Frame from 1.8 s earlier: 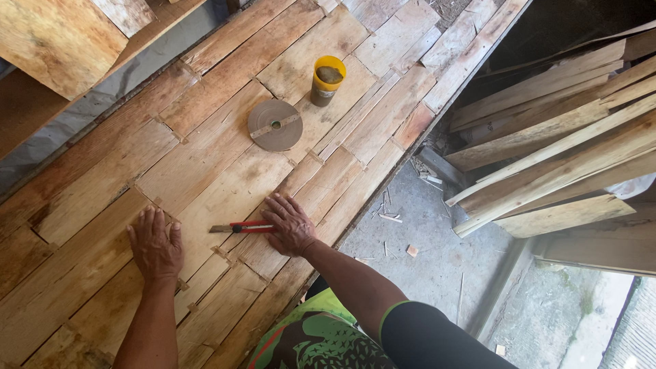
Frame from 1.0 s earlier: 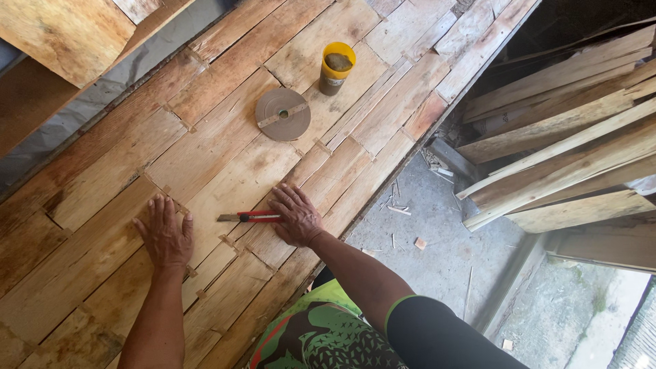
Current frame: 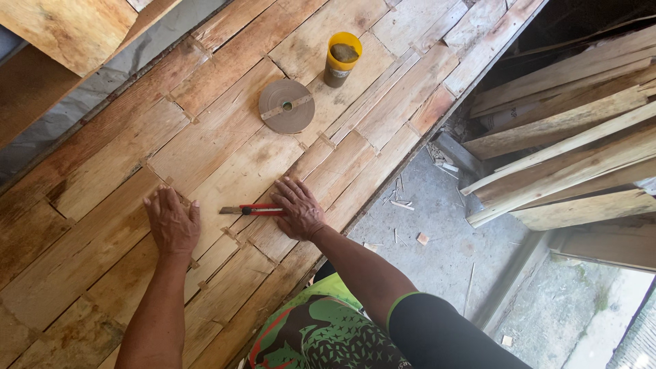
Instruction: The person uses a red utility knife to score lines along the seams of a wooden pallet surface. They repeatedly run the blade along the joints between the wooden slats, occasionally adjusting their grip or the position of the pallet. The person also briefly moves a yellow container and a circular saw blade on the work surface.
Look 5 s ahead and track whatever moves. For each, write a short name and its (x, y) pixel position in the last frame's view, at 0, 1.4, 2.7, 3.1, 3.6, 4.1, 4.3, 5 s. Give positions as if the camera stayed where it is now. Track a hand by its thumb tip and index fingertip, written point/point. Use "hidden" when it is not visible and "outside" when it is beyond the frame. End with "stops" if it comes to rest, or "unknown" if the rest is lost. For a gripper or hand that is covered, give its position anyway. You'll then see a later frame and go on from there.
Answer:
left hand: (196, 199)/(167, 186) (204, 185)/(170, 176) (187, 193)/(167, 178) (173, 196)/(160, 180) (194, 225)/(162, 216) (194, 196)/(165, 188) stops
right hand: (276, 218)/(272, 194) (281, 217)/(277, 191) (285, 212)/(280, 188) (286, 210)/(280, 186) (281, 210)/(282, 177) (298, 163)/(305, 134) (335, 99)/(360, 63) (346, 45)/outside

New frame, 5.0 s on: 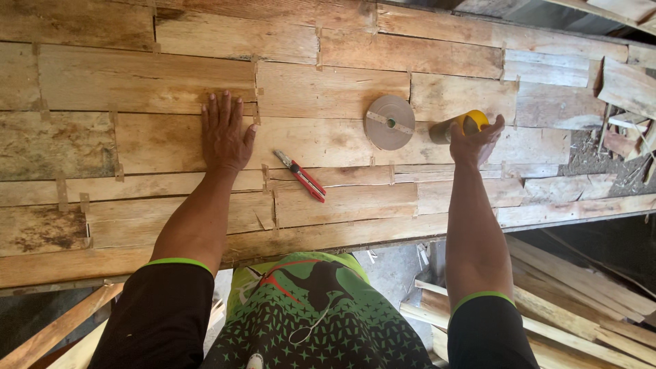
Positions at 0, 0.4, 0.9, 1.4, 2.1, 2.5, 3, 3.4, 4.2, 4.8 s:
yellow cup with sponge: (459, 127) (432, 100) (267, 78) (250, 74) (257, 74) stops
brown paper tape roll: (390, 122) (390, 122) (390, 122) (390, 122) (390, 122) (390, 122) (390, 121) (338, 100) (323, 103) (323, 103)
left hand: (256, 124)/(238, 97) (255, 126)/(236, 97) (257, 126)/(240, 99) (255, 127)/(237, 99) (256, 127)/(232, 99) (256, 126)/(231, 98) (257, 126)/(232, 97) (258, 123)/(231, 97) (254, 126)/(225, 99) (251, 126)/(221, 100)
right hand: (454, 124)/(503, 115) (428, 103)/(481, 79) (269, 89)/(300, 43) (252, 88)/(278, 40) (255, 91)/(285, 36) (325, 121)/(358, 90) (371, 141)/(394, 112) (322, 125)/(337, 93) (398, 125)/(409, 98) (373, 134)/(380, 116)

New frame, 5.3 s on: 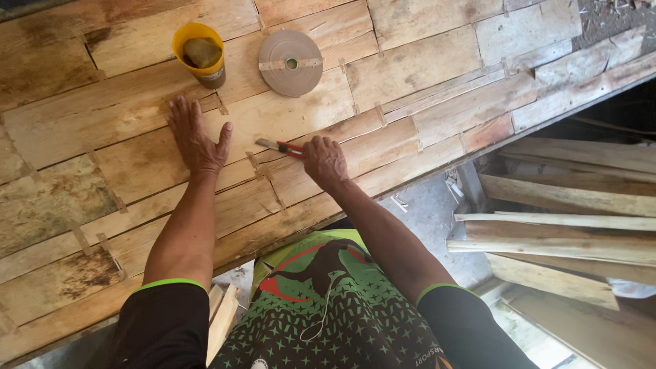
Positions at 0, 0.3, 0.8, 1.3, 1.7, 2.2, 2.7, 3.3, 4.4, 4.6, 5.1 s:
red utility knife: (288, 150) (327, 168) (372, 231) (378, 235) (397, 226) (408, 208) (413, 157) (381, 125) (376, 128) (377, 126) (383, 126)
left hand: (231, 122)/(194, 98) (237, 137)/(203, 109) (347, 182)/(346, 151) (349, 176)/(349, 146) (346, 180)/(344, 149) (345, 181)/(337, 151) (358, 178)/(352, 152) (362, 174)/(350, 146) (358, 179)/(358, 146) stops
right hand: (304, 155)/(307, 151) (334, 183)/(339, 178) (364, 247)/(366, 246) (373, 248)/(371, 244) (393, 244)/(391, 229) (407, 211)/(397, 210) (416, 157)/(412, 152) (386, 121)/(377, 123) (386, 125)/(373, 125) (389, 125)/(375, 124) (392, 124)/(380, 121)

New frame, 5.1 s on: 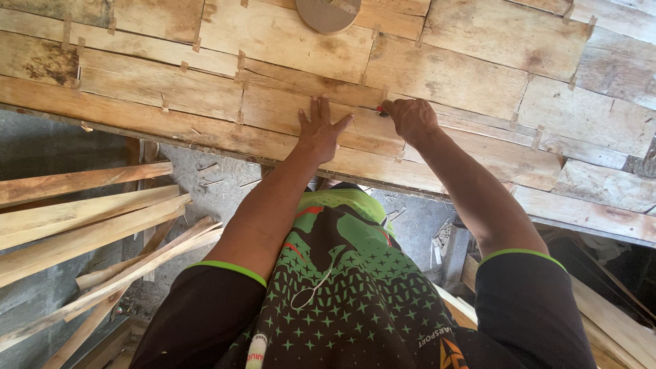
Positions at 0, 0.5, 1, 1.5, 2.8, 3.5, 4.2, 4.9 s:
red utility knife: (387, 111) (394, 115) (376, 109) (392, 114) (400, 134) (373, 140) (323, 159) (352, 183)
left hand: (334, 145)/(351, 113) (335, 145)/(350, 113) (331, 143)/(347, 110) (330, 128)/(342, 100) (324, 161)/(303, 125) (262, 151)/(239, 125) (202, 145)/(197, 127) (259, 157)/(260, 137)
right hand: (397, 113)/(388, 106) (402, 120)/(396, 114) (369, 117)/(383, 111) (389, 122)/(396, 119) (391, 140)/(399, 138) (371, 139)/(376, 140) (310, 161)/(317, 162) (336, 178)/(338, 183)

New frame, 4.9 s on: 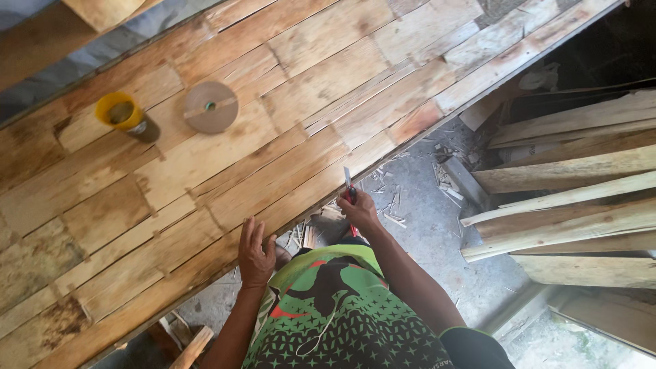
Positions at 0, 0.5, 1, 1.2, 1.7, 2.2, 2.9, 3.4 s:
red utility knife: (352, 192) (414, 142) (348, 159) (341, 150) (341, 146) (328, 149) (317, 150) (313, 117)
left hand: (274, 236)/(262, 222) (318, 210)/(281, 195) (326, 172)/(329, 176) (321, 157)/(322, 163) (315, 158)/(318, 161) (308, 167)/(313, 173) (306, 170)/(310, 164) (294, 168)/(296, 167)
right hand: (338, 199)/(342, 201) (401, 140)/(401, 141) (338, 170)/(338, 169) (330, 159)/(331, 158) (325, 158)/(331, 154) (317, 161)/(320, 156) (310, 160)/(315, 155) (312, 125)/(314, 116)

